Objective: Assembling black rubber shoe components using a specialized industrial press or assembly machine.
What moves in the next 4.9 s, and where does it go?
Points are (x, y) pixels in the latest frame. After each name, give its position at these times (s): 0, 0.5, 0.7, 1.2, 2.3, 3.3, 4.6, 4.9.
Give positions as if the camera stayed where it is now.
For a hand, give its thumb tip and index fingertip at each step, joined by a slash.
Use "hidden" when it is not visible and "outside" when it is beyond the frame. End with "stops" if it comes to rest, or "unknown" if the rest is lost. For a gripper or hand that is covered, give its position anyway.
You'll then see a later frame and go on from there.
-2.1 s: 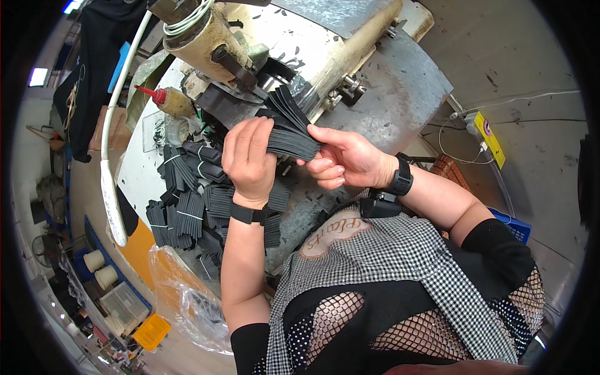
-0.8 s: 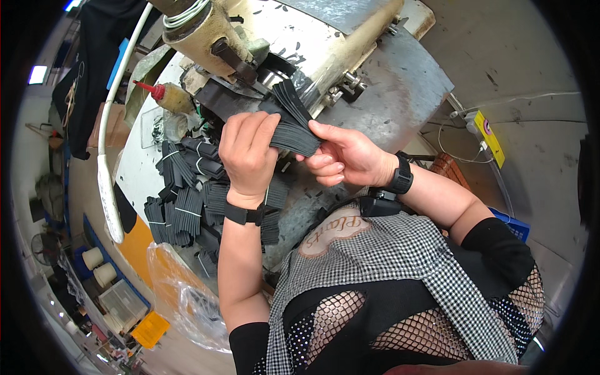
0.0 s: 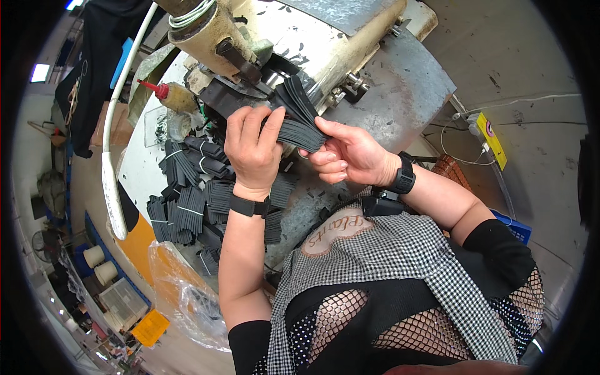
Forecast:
left hand: (266, 133)/(281, 108) (265, 136)/(276, 113) (265, 136)/(277, 113) (266, 134)/(276, 112) (264, 131)/(269, 114) (277, 144)/(293, 121) (269, 130)/(282, 113) (269, 124)/(280, 106)

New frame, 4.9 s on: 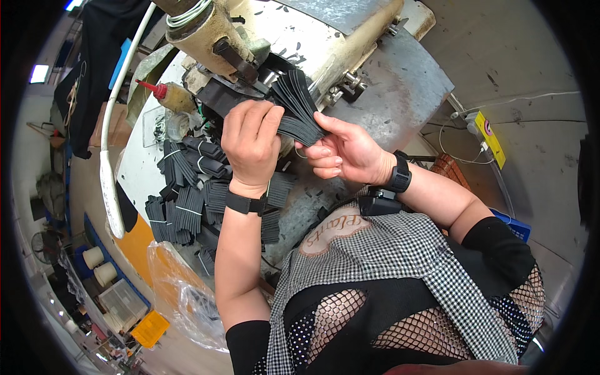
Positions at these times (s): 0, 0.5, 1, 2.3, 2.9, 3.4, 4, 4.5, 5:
left hand: (265, 125)/(276, 107) (261, 135)/(269, 115) (260, 136)/(271, 114) (262, 130)/(266, 112) (262, 129)/(269, 108) (261, 128)/(267, 106) (259, 126)/(266, 104) (264, 131)/(269, 113) (281, 147)/(269, 124)

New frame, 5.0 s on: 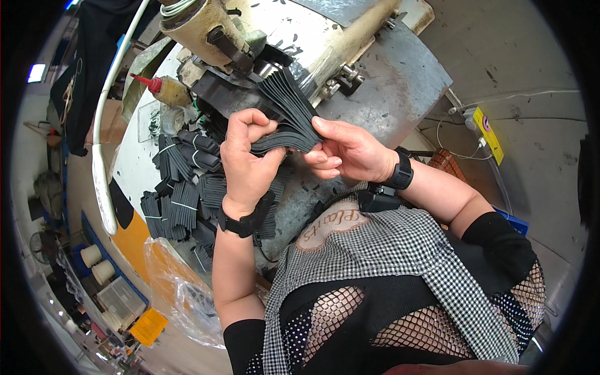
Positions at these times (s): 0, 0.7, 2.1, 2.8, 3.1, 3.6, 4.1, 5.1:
thick stack of black rubber strips: (292, 116) (287, 116) (296, 107) (292, 108) (294, 105) (291, 107) (292, 107) (293, 103)
left hand: (278, 140)/(266, 117) (261, 135)/(269, 116) (262, 128)/(277, 104) (258, 130)/(266, 108) (259, 124)/(269, 101) (256, 126)/(261, 106) (257, 129)/(263, 112) (263, 126)/(274, 104)

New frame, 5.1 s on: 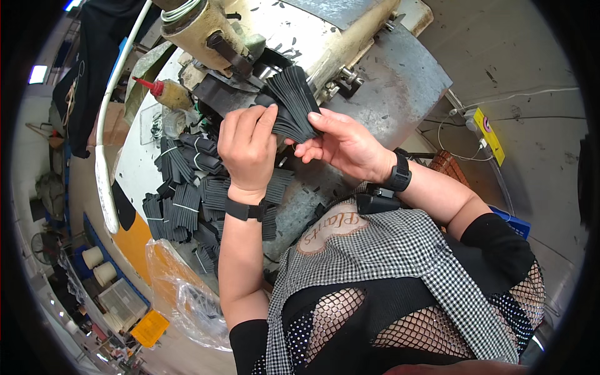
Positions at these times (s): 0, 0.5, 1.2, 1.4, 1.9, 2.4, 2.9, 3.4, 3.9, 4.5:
thick stack of black rubber strips: (293, 106) (298, 103) (298, 106) (298, 106) (297, 106) (298, 104) (300, 103) (300, 99) (299, 101) (304, 96)
left hand: (263, 129)/(274, 107) (264, 127)/(278, 103) (261, 128)/(265, 111) (264, 130)/(267, 112) (258, 125)/(266, 109) (262, 123)/(269, 106) (258, 122)/(265, 109) (259, 119)/(269, 101) (261, 118)/(264, 107) (265, 113)/(268, 101)
right hand: (316, 112)/(297, 120) (318, 110)/(300, 120) (320, 114)/(302, 123) (320, 114)/(301, 123) (320, 114)/(303, 122) (322, 112)/(302, 120) (323, 111)/(306, 119) (324, 109)/(306, 114) (324, 110)/(304, 116) (328, 107)/(309, 113)

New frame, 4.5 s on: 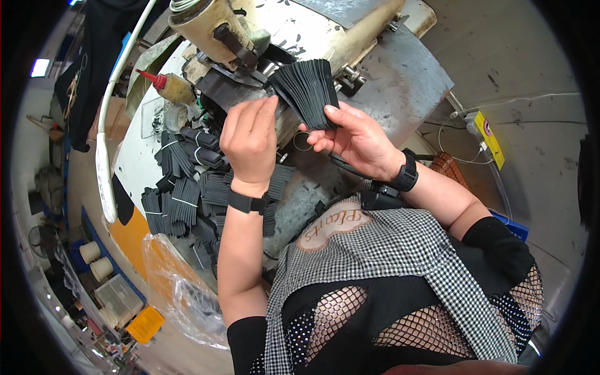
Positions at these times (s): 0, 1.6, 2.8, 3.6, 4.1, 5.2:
thick stack of black rubber strips: (307, 93) (381, 89) (397, 82) stops
small stack of black rubber strips: hidden (372, 144) (355, 144) (360, 144) (356, 143) (363, 142)
left hand: (268, 109)/(272, 96) (351, 134)/(340, 104) (333, 176)/(331, 159) (332, 157)/(330, 145) (341, 147)/(343, 128) (339, 144)/(347, 129)
right hand: (332, 105)/(312, 110) (400, 103)/(393, 100) (370, 159)/(373, 147) (367, 143)/(368, 142) (367, 149)/(370, 143) (376, 152)/(378, 141)

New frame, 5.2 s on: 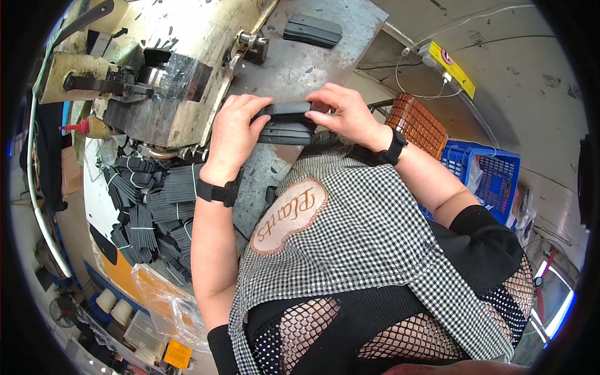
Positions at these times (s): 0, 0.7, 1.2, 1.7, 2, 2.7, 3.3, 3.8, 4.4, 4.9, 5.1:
small stack of black rubber strips: (287, 109) (283, 111) (283, 111) (283, 111) (283, 111) (281, 121) (292, 100) (296, 99) (256, 102) (230, 115) (236, 116)
small stack of black rubber strips: (285, 134) (285, 133) (290, 146) (296, 154) (286, 139) (281, 116) (293, 105) (296, 102) (255, 98) (231, 103) (236, 103)
left hand: (265, 119)/(268, 101) (265, 142)/(261, 128) (272, 152)/(273, 137) (270, 162)/(276, 147) (266, 142)/(274, 125) (266, 127)/(269, 112) (280, 118)/(273, 87) (279, 117)/(280, 92) (247, 105)/(249, 75) (221, 100)/(237, 84) (228, 99)/(245, 83)
right hand: (310, 115)/(308, 102) (313, 125)/(324, 122) (309, 159)/(310, 143) (307, 162)/(307, 145) (299, 142)/(302, 136) (296, 124)/(295, 111) (300, 115)/(295, 77) (313, 119)/(307, 70) (289, 92)/(284, 93) (271, 106)/(278, 119) (275, 104)/(282, 112)

